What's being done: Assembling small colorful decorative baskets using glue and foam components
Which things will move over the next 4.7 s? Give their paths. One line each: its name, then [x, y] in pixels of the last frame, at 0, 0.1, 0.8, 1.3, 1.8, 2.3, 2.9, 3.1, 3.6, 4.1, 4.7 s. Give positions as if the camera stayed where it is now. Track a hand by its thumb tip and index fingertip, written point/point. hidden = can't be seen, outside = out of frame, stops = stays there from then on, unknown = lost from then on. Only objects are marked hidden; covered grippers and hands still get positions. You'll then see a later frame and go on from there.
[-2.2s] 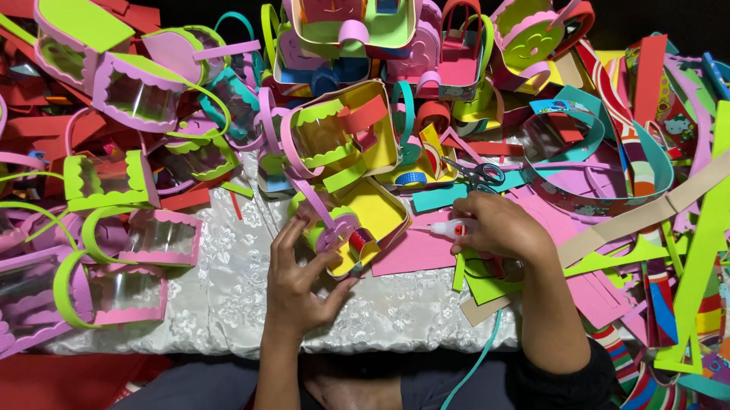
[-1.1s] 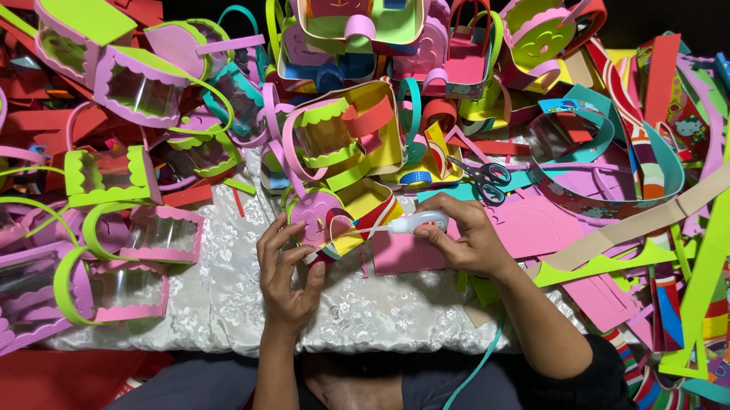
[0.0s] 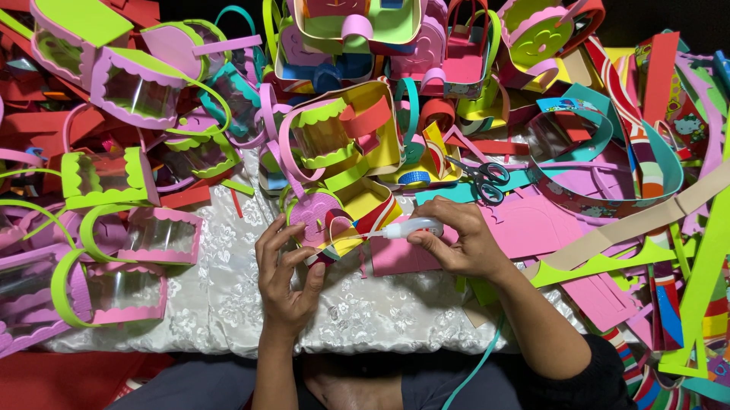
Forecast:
yellow foam tray basket with green and lilac holder: [344, 222] [345, 222] [350, 226] [349, 225] [348, 224] [348, 225] [348, 225] [348, 225] [333, 234] [326, 245] [326, 245]
small white glue bottle: [413, 229] [414, 229] [436, 204] [425, 218] [422, 227] [424, 226] [462, 192] [465, 196] [450, 248] [441, 258] [441, 258]
left hand: [317, 263]/[314, 252] [317, 263]/[314, 252] [342, 271]/[339, 256] [343, 270]/[343, 240] [345, 270]/[344, 239] [344, 268]/[338, 242] [302, 266]/[296, 256] [322, 259]/[306, 264] [291, 257]/[280, 252] [280, 261]/[268, 246] [281, 260]/[274, 244]
right hand: [409, 238]/[410, 221] [409, 239]/[411, 220] [436, 208]/[435, 200] [425, 223]/[422, 216] [422, 232]/[417, 224] [424, 230]/[418, 224] [455, 205]/[463, 183] [456, 212]/[456, 178] [448, 263]/[440, 240] [527, 154]/[532, 145] [508, 154]/[510, 135]

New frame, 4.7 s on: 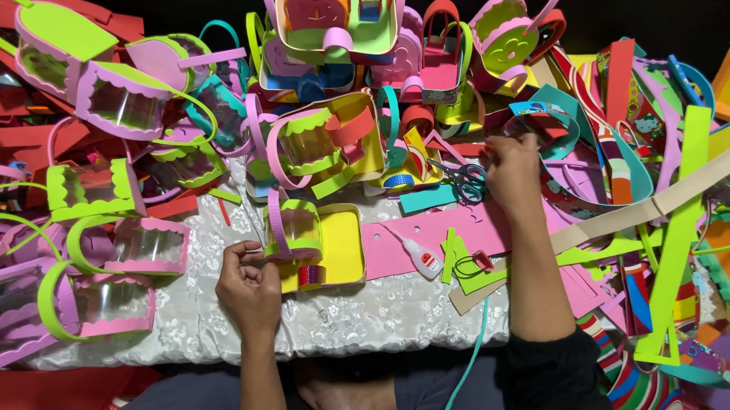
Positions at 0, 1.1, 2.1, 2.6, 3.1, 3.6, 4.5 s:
small white glue bottle: [424, 260] [424, 260] [424, 260] [424, 260] [424, 260] [424, 260] [420, 213]
red foam strip with small blue swing: [470, 149] [452, 159] [414, 157] [435, 173] [419, 170] [401, 184] [161, 168]
left hand: [268, 268]/[260, 252] [390, 235]/[395, 216] [378, 189]/[377, 186] [380, 188]/[377, 184] [377, 190]/[379, 185] [366, 194]/[369, 197] [199, 175]/[200, 167]
right hand: [485, 157]/[486, 140] [503, 145]/[493, 153] [437, 175]/[473, 133] [419, 194]/[418, 202] [439, 171]/[440, 143] [421, 199]/[416, 174] [405, 221]/[399, 214]

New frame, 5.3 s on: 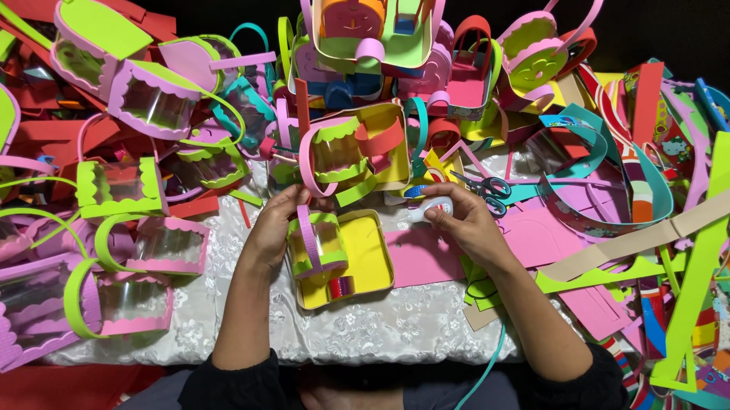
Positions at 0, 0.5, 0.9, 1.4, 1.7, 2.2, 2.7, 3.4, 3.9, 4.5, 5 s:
yellow foam tray basket with green and lilac holder: [341, 259] [347, 261] [348, 260] [347, 260] [347, 261] [348, 261] [346, 262] [346, 261] [346, 260] [347, 260] [370, 268]
small white glue bottle: [433, 210] [420, 210] [410, 215] [408, 214] [407, 214] [406, 214] [437, 198] [435, 201] [433, 202] [437, 200] [478, 212]
red foam strip with small blue swing: [303, 116] [300, 115] [300, 115] [299, 115] [300, 114] [301, 115] [301, 116] [303, 118] [303, 119] [303, 118] [334, 181]
left hand: [303, 192]/[319, 188] [313, 193]/[324, 198] [313, 193]/[324, 199] [312, 193]/[323, 200] [312, 193]/[323, 201] [314, 192]/[323, 202] [314, 193]/[323, 202] [316, 193]/[325, 203] [318, 193]/[327, 201] [318, 193]/[327, 202] [276, 184]/[274, 168]
right hand: [423, 211]/[421, 190] [412, 212]/[416, 197] [401, 220]/[408, 205] [399, 219]/[407, 204] [400, 219]/[407, 205] [399, 218]/[406, 204] [430, 197]/[432, 183] [426, 203]/[429, 183] [420, 207]/[424, 185] [422, 202]/[427, 184] [468, 208]/[464, 199]

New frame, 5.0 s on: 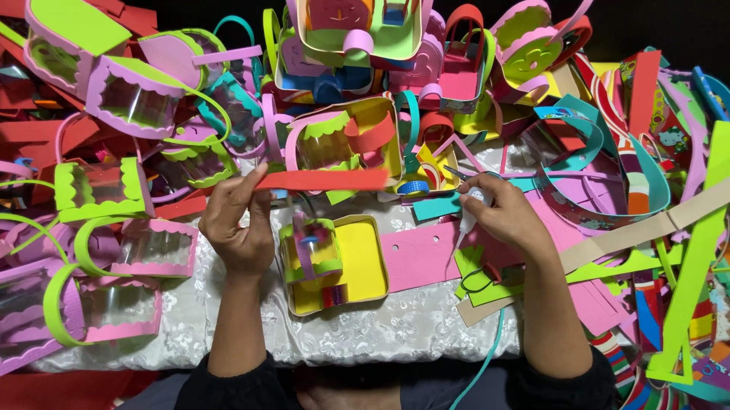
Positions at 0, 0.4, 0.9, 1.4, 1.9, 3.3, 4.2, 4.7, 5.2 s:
red foam strip with small blue swing: [322, 180] [424, 221] [422, 215] [405, 218] [387, 215] [365, 235] [358, 237] stops
left hand: [261, 185]/[259, 168] [357, 214]/[371, 205] [396, 235]/[401, 222] [383, 227]/[385, 226] [383, 231]/[377, 215] [188, 175]/[214, 173] [193, 173]/[219, 173] stops
right hand: [461, 205]/[457, 196] [509, 196]/[463, 174] [412, 230]/[410, 196] [379, 245]/[382, 211] [365, 230]/[369, 202] [349, 248]/[347, 221] [344, 252]/[339, 226] [344, 258]/[335, 226] [341, 255]/[335, 233]

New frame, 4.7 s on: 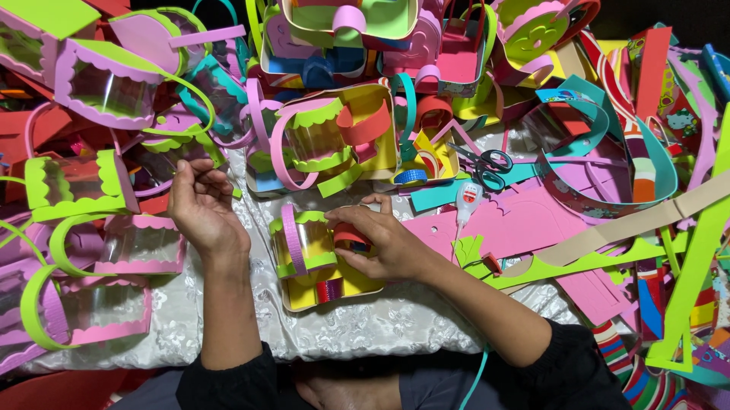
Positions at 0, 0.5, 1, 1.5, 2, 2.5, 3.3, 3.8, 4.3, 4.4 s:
red foam strip with small blue swing: [350, 232] [350, 233] [350, 231] [380, 229] [353, 224] stops
right hand: [339, 250]/[329, 217] [336, 247]/[329, 225] [342, 252]/[329, 216] [410, 252]/[404, 223] [374, 240]/[370, 225] [362, 232]/[361, 219] stops

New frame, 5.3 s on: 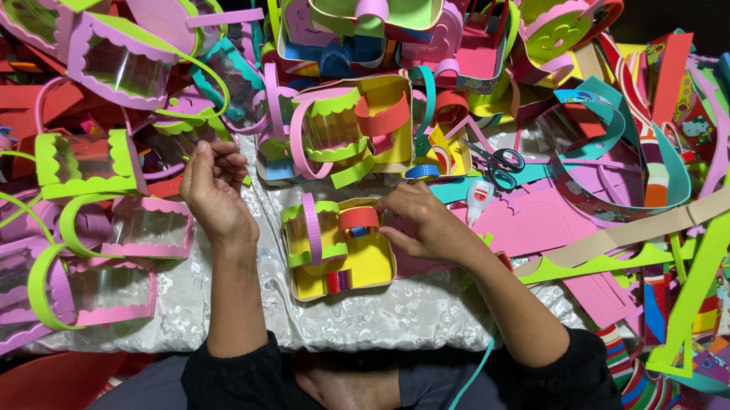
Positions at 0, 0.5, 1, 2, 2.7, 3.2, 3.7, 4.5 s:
yellow foam tray basket with green and lilac holder: [341, 249] [341, 249] [341, 249] [341, 249] [365, 243] [383, 225] [369, 229] [349, 228]
red foam strip with small blue swing: [359, 216] [358, 217] [360, 216] [362, 217] [401, 207] [418, 181] [401, 184] [378, 175]
left hand: [201, 145]/[229, 146] [200, 145]/[229, 145] [200, 145]/[228, 144] [247, 150]/[271, 166] [297, 202]/[307, 182] [320, 213]/[334, 181] [295, 210]/[315, 180] [267, 214]/[288, 171]
right hand: [379, 228]/[372, 210] [378, 229]/[371, 211] [380, 229]/[373, 210] [391, 242]/[386, 198] [414, 228]/[397, 191] [437, 207]/[420, 165] [437, 251]/[427, 187] [412, 225]/[397, 193]

